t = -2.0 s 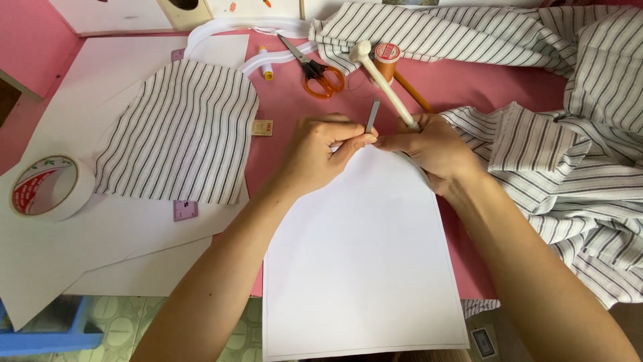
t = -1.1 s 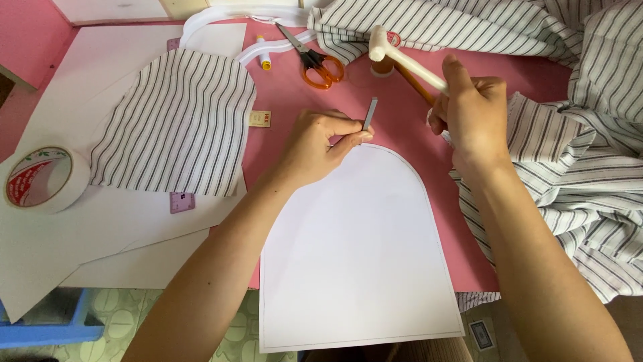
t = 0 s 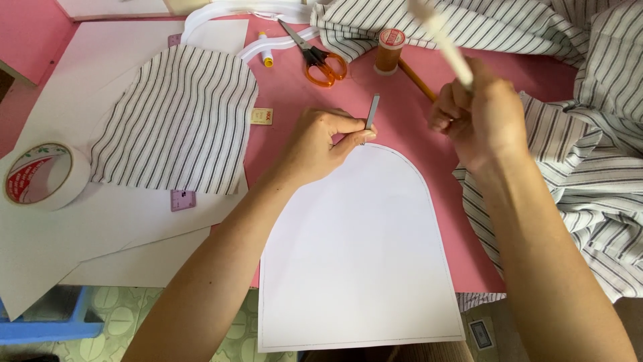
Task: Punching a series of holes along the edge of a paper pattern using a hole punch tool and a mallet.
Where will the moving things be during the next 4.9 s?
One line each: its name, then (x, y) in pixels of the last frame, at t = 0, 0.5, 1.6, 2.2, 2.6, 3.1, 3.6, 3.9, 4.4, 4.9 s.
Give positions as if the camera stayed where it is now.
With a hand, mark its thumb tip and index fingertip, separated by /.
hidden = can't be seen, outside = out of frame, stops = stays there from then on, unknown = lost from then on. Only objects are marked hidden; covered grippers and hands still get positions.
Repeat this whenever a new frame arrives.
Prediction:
cream wooden mallet: (449, 50) (413, 92) (379, 98) (416, 72) (434, 61) (468, 44) (423, 86) (412, 77) (374, 108) (394, 88)
metal hole punch tool: (371, 118) (368, 120) (357, 112) (365, 113) (365, 115) (361, 116) (367, 119) (362, 116) stops
left hand: (373, 132)/(365, 142) (373, 134)/(356, 147) (363, 128)/(368, 135) stops
right hand: (463, 67)/(479, 101) (439, 69)/(458, 126) (397, 89)/(406, 131) (411, 85)/(433, 127) (418, 87)/(442, 123) (450, 86)/(459, 90) (439, 79)/(417, 93) (422, 75)/(442, 119) (387, 91)/(401, 136) (404, 94)/(422, 131)

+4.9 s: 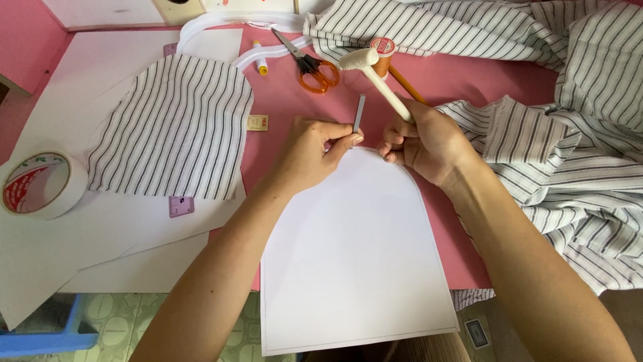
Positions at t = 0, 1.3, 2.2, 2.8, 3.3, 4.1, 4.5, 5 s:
cream wooden mallet: (387, 93) (431, 76) (371, 101) (379, 102) (380, 95) (417, 59) (407, 64) (404, 68)
white arched paper pattern: (354, 254) (354, 254) (354, 254) (352, 254) (352, 253) (374, 249) stops
left hand: (358, 133)/(354, 150) (358, 136)/(342, 151) (365, 133)/(366, 141) (367, 123)/(357, 144) (371, 131)/(362, 146) (367, 134)/(362, 138) stops
right hand: (396, 98)/(414, 133) (446, 73)/(438, 100) (376, 102)/(386, 135) (368, 160)/(410, 149) (368, 151)/(406, 141) (406, 70)/(431, 117) (444, 58)/(443, 118) (435, 63)/(444, 117)

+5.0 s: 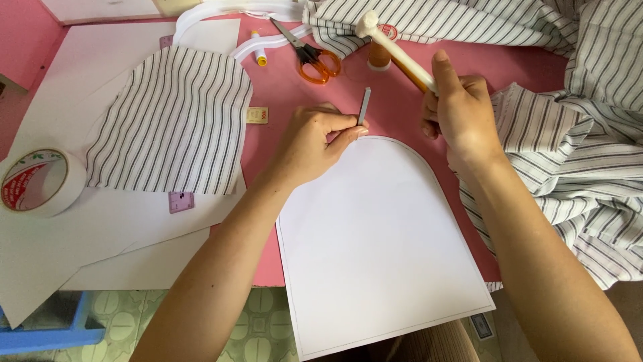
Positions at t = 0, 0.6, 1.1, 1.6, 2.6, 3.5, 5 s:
cream wooden mallet: (404, 58) (439, 50) (406, 91) (423, 72) (380, 74) (383, 68) (378, 80)
metal hole punch tool: (363, 111) (359, 112) (361, 114) (359, 114) (353, 103) (353, 109) (347, 102)
left hand: (366, 128)/(362, 132) (362, 129)/(355, 137) (365, 130)/(358, 138) (358, 133)/(361, 138) (355, 124)/(360, 127) stops
right hand: (437, 52)/(447, 109) (451, 66)/(474, 99) (430, 75)/(477, 102) (432, 60)/(460, 105) (407, 76)/(406, 119) (406, 75)/(412, 118) (397, 75)/(410, 122)

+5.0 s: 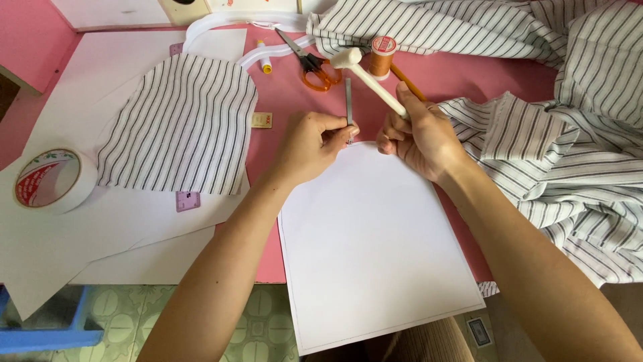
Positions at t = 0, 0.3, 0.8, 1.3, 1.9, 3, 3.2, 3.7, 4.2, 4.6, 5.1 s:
cream wooden mallet: (378, 88) (387, 76) (386, 78) (385, 80) (384, 80) (405, 71) (384, 98) (426, 77) (381, 82) stops
left hand: (351, 131)/(356, 134) (350, 132)/(355, 138) (349, 132)/(355, 139) (348, 134)/(355, 140) (348, 134)/(355, 138) (356, 135)/(342, 150) (350, 137)/(357, 139) (352, 136)/(355, 144) (348, 130)/(355, 130) (351, 132)/(356, 139) (350, 133)/(352, 142)
right hand: (396, 84)/(407, 128) (405, 80)/(416, 124) (403, 83)/(414, 127) (403, 79)/(414, 124) (402, 80)/(413, 126) (430, 63)/(438, 116) (413, 77)/(437, 121) (420, 91)/(444, 123) (393, 92)/(411, 127) stops

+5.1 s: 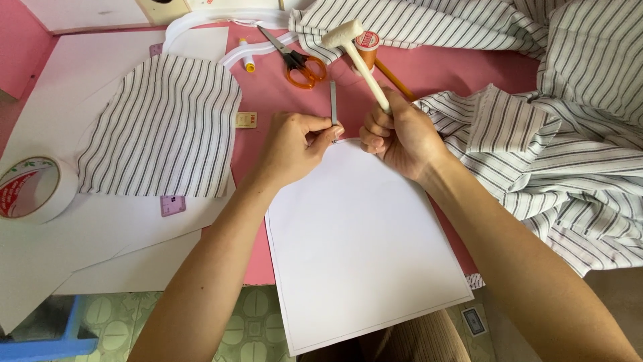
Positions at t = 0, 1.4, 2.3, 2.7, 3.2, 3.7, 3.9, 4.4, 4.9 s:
cream wooden mallet: (367, 72) (399, 81) (385, 92) (368, 81) (356, 94) (357, 95) (356, 94) (357, 94) (408, 73)
left hand: (335, 128)/(338, 138) (335, 134)/(342, 129) (343, 131)/(320, 149) (333, 132)/(338, 129) (329, 131)/(334, 123) (329, 134)/(336, 134) (329, 131)/(335, 134) (329, 133)/(336, 136) (339, 131)/(314, 150)
right hand: (378, 90)/(396, 122) (413, 75)/(434, 117) (409, 77)/(430, 118) (389, 77)/(393, 124) (382, 83)/(393, 124) (381, 85)/(392, 128) (380, 88)/(394, 130) (382, 88)/(395, 129) (420, 65)/(438, 110)

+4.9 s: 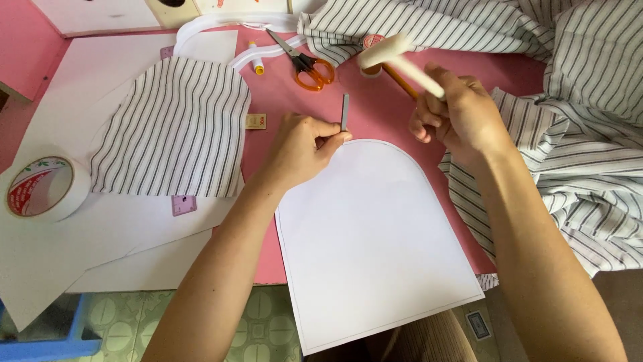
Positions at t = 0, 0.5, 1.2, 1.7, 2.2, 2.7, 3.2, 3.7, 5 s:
cream wooden mallet: (417, 74) (397, 94) (371, 90) (370, 90) (374, 87) (377, 88) (404, 80) (387, 80) (362, 95)
metal hole punch tool: (345, 117) (344, 116) (332, 107) (335, 107) (338, 111) stops
left hand: (348, 131)/(323, 150) (339, 136)/(344, 140) (336, 128)/(341, 127) (332, 129)/(339, 133) (335, 133)/(340, 139) (334, 135)/(339, 142) (344, 133)/(311, 145) (335, 131)/(328, 147) (334, 132)/(339, 124)
right hand: (428, 66)/(446, 110) (414, 85)/(443, 117) (391, 84)/(405, 130) (393, 80)/(402, 130) (393, 76)/(404, 125) (398, 78)/(414, 120) (423, 77)/(430, 106) (399, 76)/(421, 122) (389, 82)/(403, 122)

